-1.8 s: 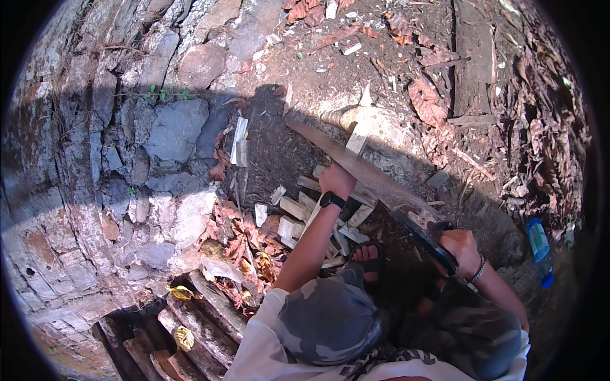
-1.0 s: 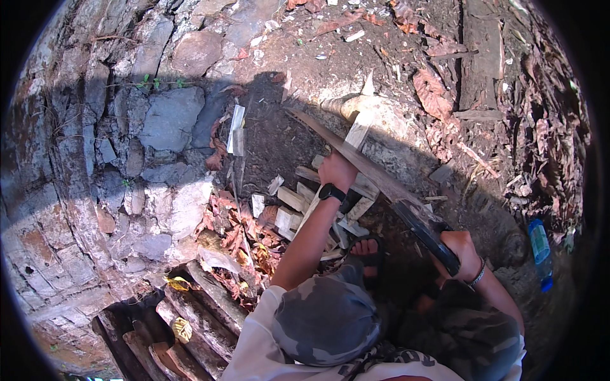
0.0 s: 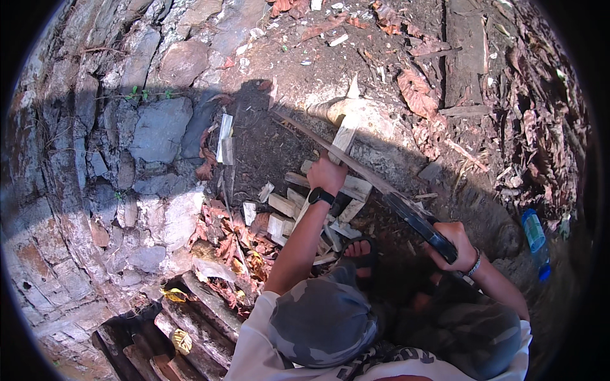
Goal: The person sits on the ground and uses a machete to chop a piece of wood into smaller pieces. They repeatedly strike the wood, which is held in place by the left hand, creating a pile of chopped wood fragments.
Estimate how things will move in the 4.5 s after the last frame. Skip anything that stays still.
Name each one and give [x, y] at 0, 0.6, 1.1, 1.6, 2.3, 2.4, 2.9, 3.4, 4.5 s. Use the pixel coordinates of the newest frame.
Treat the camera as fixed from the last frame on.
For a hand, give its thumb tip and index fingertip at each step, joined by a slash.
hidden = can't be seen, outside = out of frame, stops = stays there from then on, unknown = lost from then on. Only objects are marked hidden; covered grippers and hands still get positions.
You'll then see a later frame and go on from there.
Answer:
hand saw with black handle: [376, 181] [403, 202] [396, 198] [379, 186] [415, 208] [401, 197] [406, 201] [420, 210] [425, 210]
right hand: [428, 251]/[434, 247] [455, 271]/[457, 271] [453, 267]/[457, 265] [436, 254]/[442, 252] [465, 279]/[471, 276] [458, 271]/[465, 267] [459, 274]/[464, 272] [467, 279]/[473, 276] [462, 271]/[462, 268]

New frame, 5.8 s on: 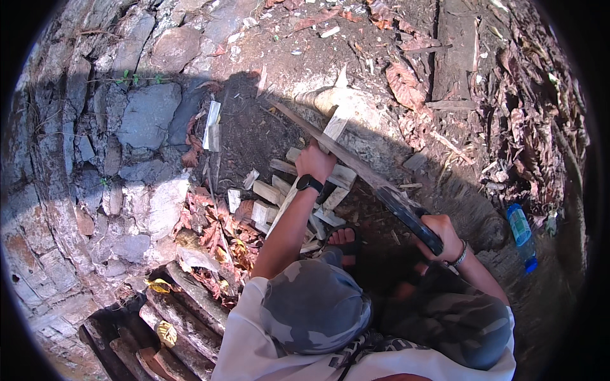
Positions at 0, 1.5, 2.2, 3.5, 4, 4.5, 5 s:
hand saw with black handle: [365, 173] [398, 201] [387, 188] [343, 157] [344, 153] [340, 151] [362, 168]
right hand: [416, 236]/[423, 234] [448, 268]/[454, 264] [439, 254]/[445, 251] [402, 228]/[406, 223] [407, 227]/[415, 224] [396, 216]/[404, 214] [419, 235]/[423, 232]

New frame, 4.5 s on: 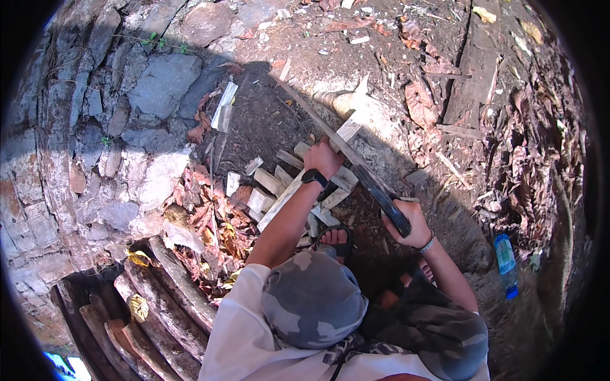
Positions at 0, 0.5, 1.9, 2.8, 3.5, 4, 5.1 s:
hand saw with black handle: [349, 154] [367, 174] [349, 152] [396, 186] [370, 161] [392, 184] [371, 179]
right hand: [392, 225]/[400, 224] [410, 247]/[415, 244] [393, 221]/[400, 220] [433, 268]/[438, 269] [406, 240]/[413, 238] [425, 263]/[427, 264] [411, 257]/[419, 256]

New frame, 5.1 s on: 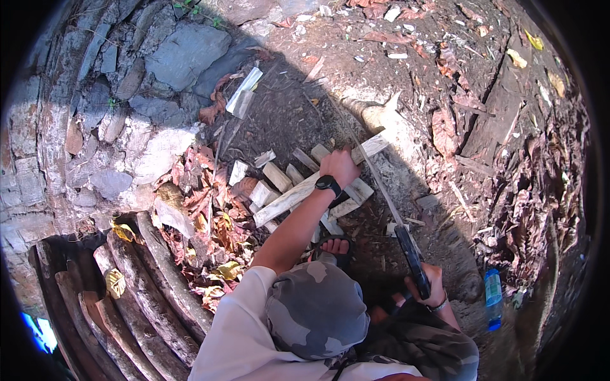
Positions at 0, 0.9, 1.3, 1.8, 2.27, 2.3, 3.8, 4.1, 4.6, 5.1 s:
hand saw with black handle: [385, 195] [398, 216] [382, 190] [373, 173] [373, 167] [370, 163] [395, 211] [369, 164] [374, 170] [401, 221]
left hand: [358, 166]/[347, 152] [348, 157]/[339, 147] [348, 153]/[336, 144] [349, 153]/[337, 144] [353, 157]/[341, 146] [353, 157]/[341, 145] [351, 155]/[339, 148] [352, 157]/[343, 150] [355, 159]/[343, 148] [358, 163]/[347, 151]
right hand: [411, 278]/[418, 278] [420, 293]/[425, 292] [409, 274]/[416, 274] [400, 257]/[409, 256] [398, 249]/[407, 250] [397, 249]/[407, 249] [415, 289]/[424, 289] [394, 242]/[404, 242] [399, 251]/[408, 252] [417, 302]/[421, 302]

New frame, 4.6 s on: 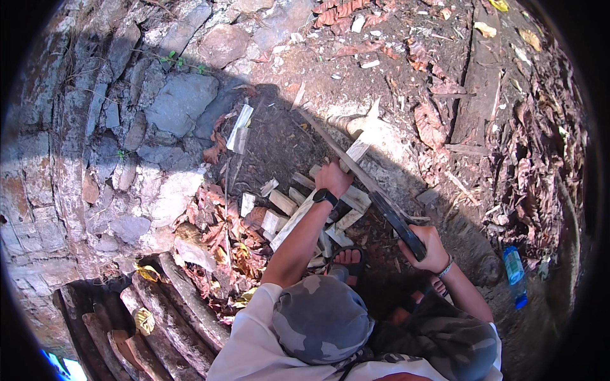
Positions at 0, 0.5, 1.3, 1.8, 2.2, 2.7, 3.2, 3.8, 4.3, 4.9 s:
hand saw with black handle: [364, 178] [400, 221] [402, 220] [381, 198] [385, 203] [389, 205] [396, 215] [395, 216] [400, 223] [393, 219]
right hand: [404, 249]/[412, 248] [431, 295]/[435, 294] [438, 293]/[446, 292] [420, 271]/[431, 270] [420, 275]/[429, 274] [424, 277]/[433, 276] [430, 282]/[438, 280] [428, 280]/[436, 279] [433, 289]/[440, 287] [428, 288]/[432, 284]

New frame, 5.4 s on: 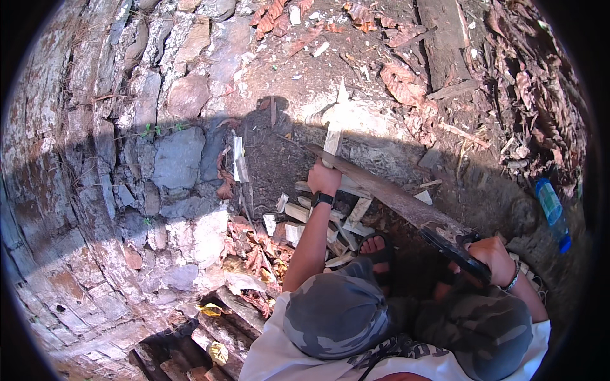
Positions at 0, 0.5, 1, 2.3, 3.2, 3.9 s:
hand saw with black handle: [405, 205] [402, 199] [365, 186] [367, 176] [358, 175] [360, 179]
right hand: [462, 268]/[471, 261] [456, 268]/[465, 260] [428, 250]/[435, 241] [429, 233]/[439, 226] [420, 235]/[426, 230] [424, 241]/[432, 235]

